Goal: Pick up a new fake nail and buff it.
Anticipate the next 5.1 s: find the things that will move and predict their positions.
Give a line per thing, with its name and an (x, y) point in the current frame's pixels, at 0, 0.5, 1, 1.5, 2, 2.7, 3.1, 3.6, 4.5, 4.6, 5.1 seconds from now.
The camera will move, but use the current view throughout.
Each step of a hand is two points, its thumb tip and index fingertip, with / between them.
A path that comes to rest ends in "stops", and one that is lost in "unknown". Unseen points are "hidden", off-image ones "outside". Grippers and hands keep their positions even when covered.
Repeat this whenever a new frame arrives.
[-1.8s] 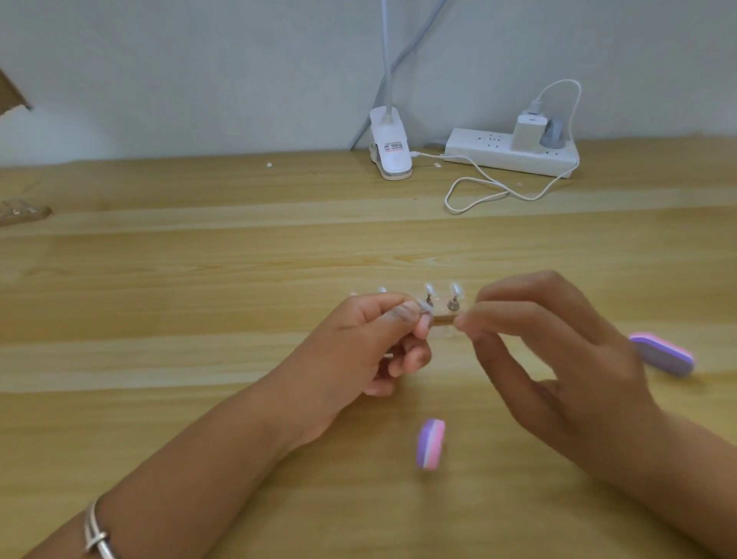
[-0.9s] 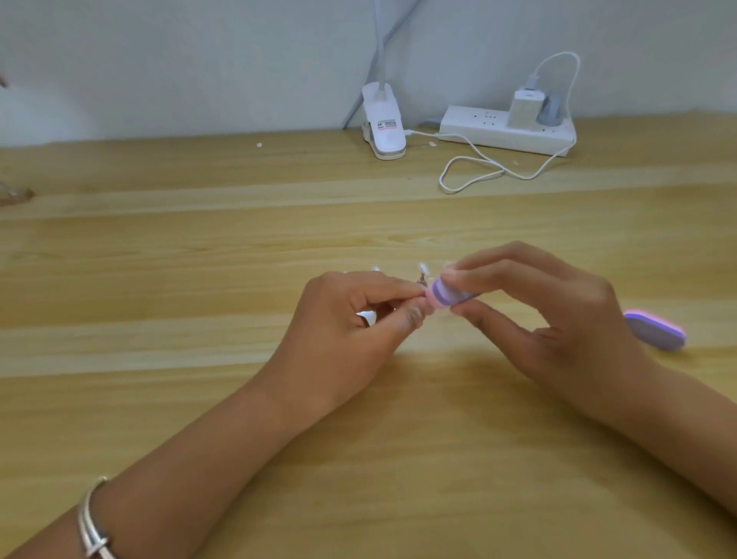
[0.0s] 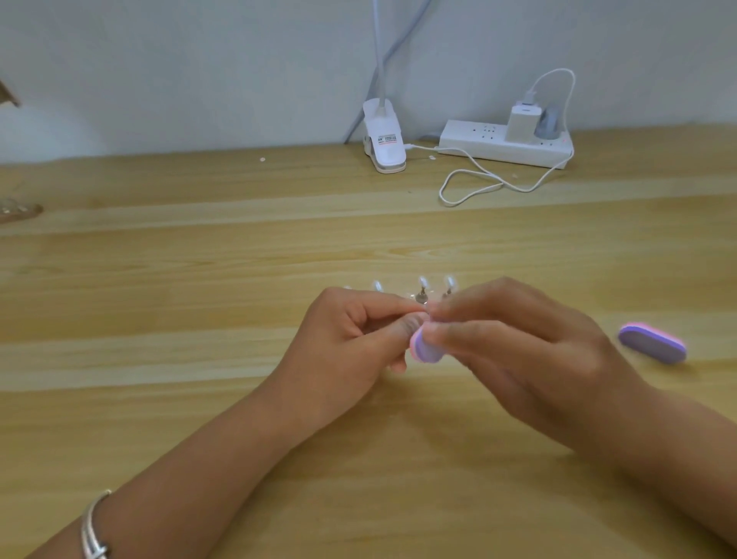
pink and purple nail buffer block: (427, 345) (429, 339) (447, 318) (435, 322) (419, 331) (446, 301) (439, 317) (461, 297) (455, 316) (438, 342) (442, 341)
fake nail on a metal peg: (424, 316) (427, 307) (426, 306) (421, 305) (417, 304) (427, 306) (425, 297) (429, 299) (429, 314) (430, 315) (424, 318)
left hand: (417, 316)/(440, 327) (419, 314)/(438, 321) (423, 312)/(437, 330) (428, 314)/(439, 318) (421, 316)/(433, 313) (421, 313)/(430, 326) (426, 311)/(443, 319) (422, 308)/(441, 328) (420, 311)/(421, 357) (420, 312)/(413, 357) (426, 319)/(399, 353)
right hand: (453, 322)/(433, 319) (453, 320)/(435, 314) (464, 307)/(448, 301) (464, 309)/(443, 294) (452, 318)/(426, 306) (470, 298)/(449, 284) (463, 305)/(445, 282) (479, 294)/(459, 278) (472, 310)/(468, 281) (460, 321)/(453, 294) (458, 326)/(444, 308)

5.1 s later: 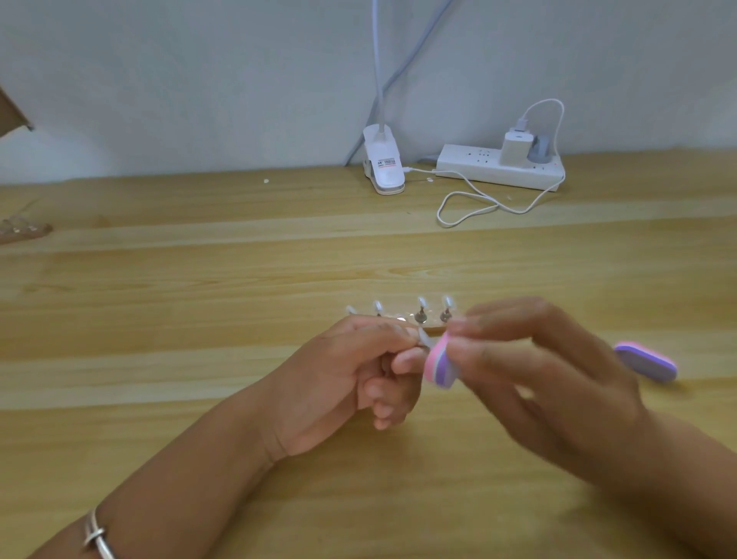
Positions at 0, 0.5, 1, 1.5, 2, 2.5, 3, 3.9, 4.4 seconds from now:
pink and purple nail buffer block: (441, 361) (464, 324) (474, 300) (443, 321) (431, 354) (450, 327) (458, 313) (451, 320) (449, 321)
fake nail on a metal peg: (424, 339) (420, 345) (402, 287) (431, 336) (429, 327) (429, 332) (424, 321) (401, 289) (402, 309)
left hand: (425, 340)/(400, 373) (420, 342)/(394, 374) (401, 296)/(416, 327) (431, 340)/(439, 338) (427, 342)/(441, 330) (427, 338)/(438, 328) (419, 326)/(432, 338) (399, 293)/(410, 288) (411, 312)/(411, 306)
right hand: (456, 346)/(443, 329) (479, 314)/(461, 302) (481, 303)/(481, 283) (474, 313)/(450, 296) (470, 333)/(438, 315) (474, 318)/(454, 304) (478, 307)/(465, 294) (468, 318)/(455, 307) (461, 317)/(449, 306)

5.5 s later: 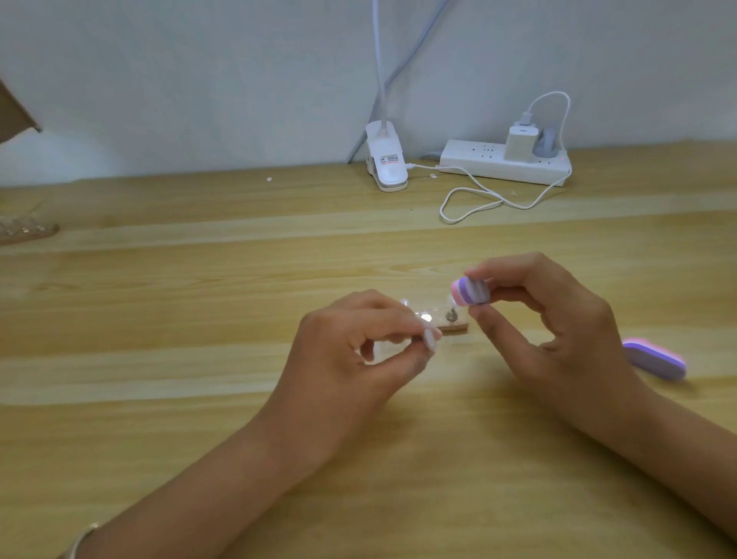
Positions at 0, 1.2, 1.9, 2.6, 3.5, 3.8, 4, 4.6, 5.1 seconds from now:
pink and purple nail buffer block: (470, 292) (446, 334) (427, 369) (499, 304) (516, 316) (507, 322) (502, 326) (505, 339) (474, 314)
fake nail on a metal peg: (430, 339) (424, 334) (424, 330) (410, 319) (419, 320) (420, 324) (422, 332) (427, 343) (430, 340)
left hand: (434, 343)/(441, 338) (415, 341)/(444, 341) (418, 335)/(444, 343) (405, 328)/(420, 338) (411, 335)/(424, 326) (417, 340)/(427, 327) (419, 343)/(432, 331) (434, 346)/(440, 346) (431, 350)/(444, 345)
right hand: (476, 308)/(473, 280) (473, 323)/(441, 310) (457, 342)/(429, 331) (499, 306)/(491, 292) (439, 307)/(445, 320) (438, 318)/(434, 330) (429, 319)/(435, 339) (425, 332)/(453, 358) (456, 325)/(423, 288)

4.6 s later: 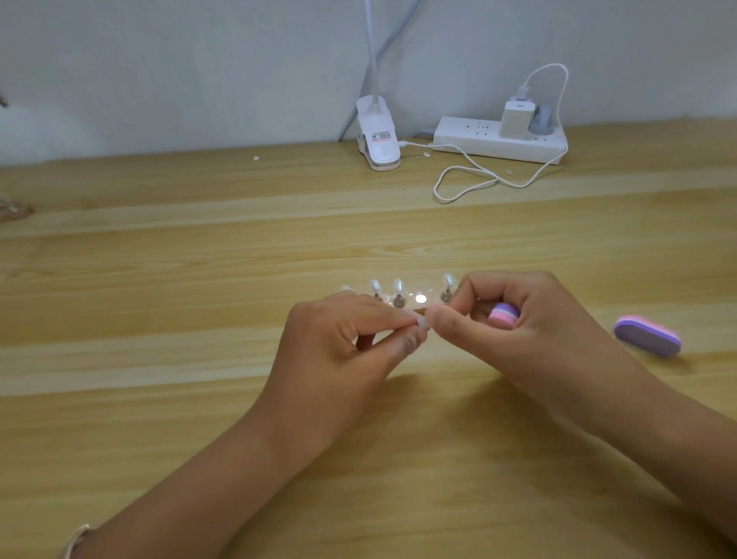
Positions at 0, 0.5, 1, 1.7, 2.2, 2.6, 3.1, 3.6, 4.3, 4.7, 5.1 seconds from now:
pink and purple nail buffer block: (503, 316) (471, 291) (439, 310) (425, 346) (456, 290) (422, 338) (414, 346) (417, 339) (441, 310) (452, 298) (430, 327)
fake nail on a metal peg: (423, 322) (425, 318) (417, 323) (409, 323) (420, 313) hidden hidden hidden (418, 307) (427, 314) (421, 314)
left hand: (429, 325)/(436, 325) (427, 330)/(440, 324) (428, 332)/(443, 345) (418, 319)/(437, 351) (416, 317)/(428, 349) (419, 319)/(433, 322) (426, 325)/(445, 327) (434, 329)/(447, 330) (415, 320)/(433, 345) (425, 320)/(442, 340) (427, 332)/(439, 330)
right hand: (421, 311)/(449, 337) (452, 303)/(418, 265) (438, 321)/(409, 271) (444, 332)/(423, 314) (468, 296)/(449, 274) (442, 325)/(423, 313) (431, 331)/(416, 321) (436, 328)/(423, 316) (458, 304)/(446, 293) (462, 298)/(447, 281) (446, 316)/(428, 306)

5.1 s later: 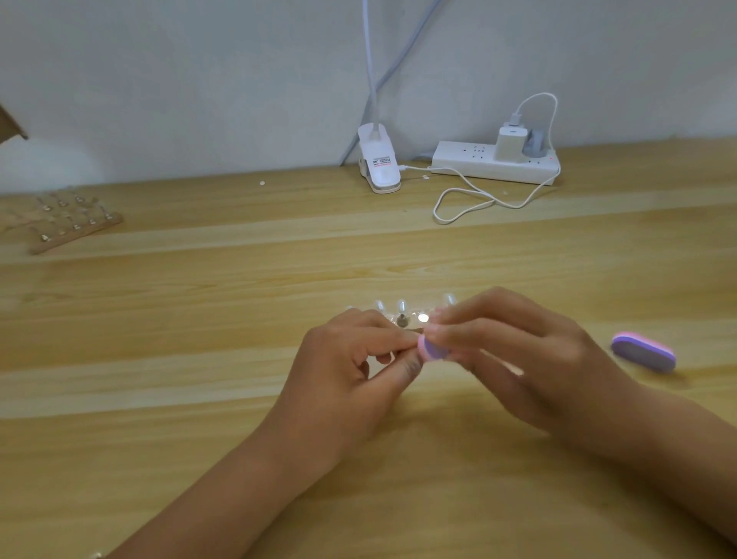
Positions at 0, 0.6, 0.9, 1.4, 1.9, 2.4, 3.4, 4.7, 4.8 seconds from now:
pink and purple nail buffer block: (433, 347) (463, 304) (544, 296) (535, 322) (514, 330) (510, 326) (476, 328) (458, 309) (433, 354)
fake nail on a metal peg: (424, 335) (417, 335) (400, 328) (412, 342) (427, 339) (429, 342) (425, 355) (430, 337) (429, 336)
left hand: (430, 352)/(442, 349) (418, 340)/(429, 337) (400, 336)/(410, 337) (407, 355)/(421, 347) (429, 352)/(438, 341) (433, 353)/(438, 344) (425, 366)/(428, 359) (425, 350)/(429, 340) (429, 348)/(432, 332)
right hand: (448, 336)/(431, 326) (471, 307)/(460, 292) (527, 305)/(517, 319) (476, 338)/(480, 343) (435, 346)/(443, 353) (440, 343)/(438, 344) (467, 349)/(450, 330) (476, 308)/(462, 287) (458, 335)/(442, 318)

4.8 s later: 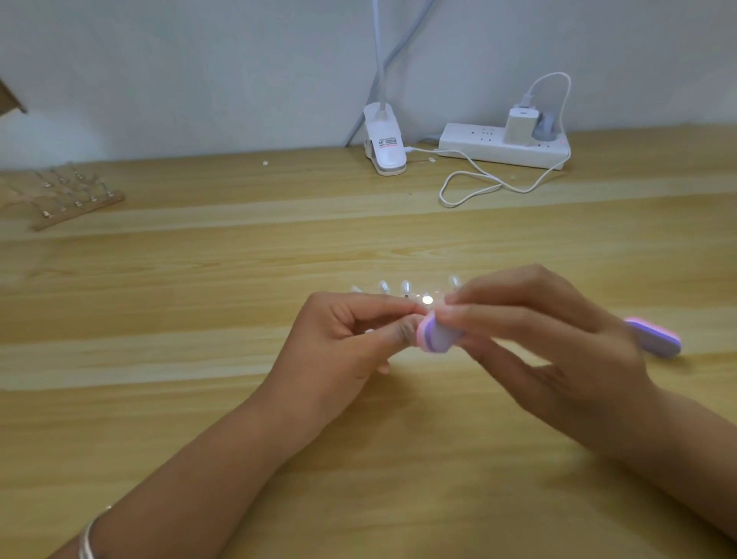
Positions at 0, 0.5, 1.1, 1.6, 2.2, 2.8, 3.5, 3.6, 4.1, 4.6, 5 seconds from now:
pink and purple nail buffer block: (438, 333) (471, 287) (473, 292) (433, 333) (489, 303) (512, 312) (482, 258) (477, 267) (479, 267) (519, 277) (516, 288)
fake nail on a metal peg: (434, 315) (428, 310) (428, 315) (431, 317) (435, 318) (437, 307) (425, 277) (424, 287) stops
left hand: (434, 327)/(437, 312) (421, 316)/(435, 317) (419, 320)/(437, 337) (425, 322)/(445, 334) (422, 318)/(443, 334) (414, 297)/(438, 309) (383, 310)/(360, 281) (378, 308)/(361, 287) (372, 309)/(366, 297) stops
right hand: (463, 315)/(449, 296) (488, 286)/(477, 276) (487, 289)/(474, 278) (470, 311)/(434, 294) (484, 312)/(484, 291) (440, 318)/(434, 293) (423, 285)/(425, 274) (422, 292)/(425, 283) (426, 286)/(425, 282) (460, 288)/(460, 284) (454, 296)/(455, 285)

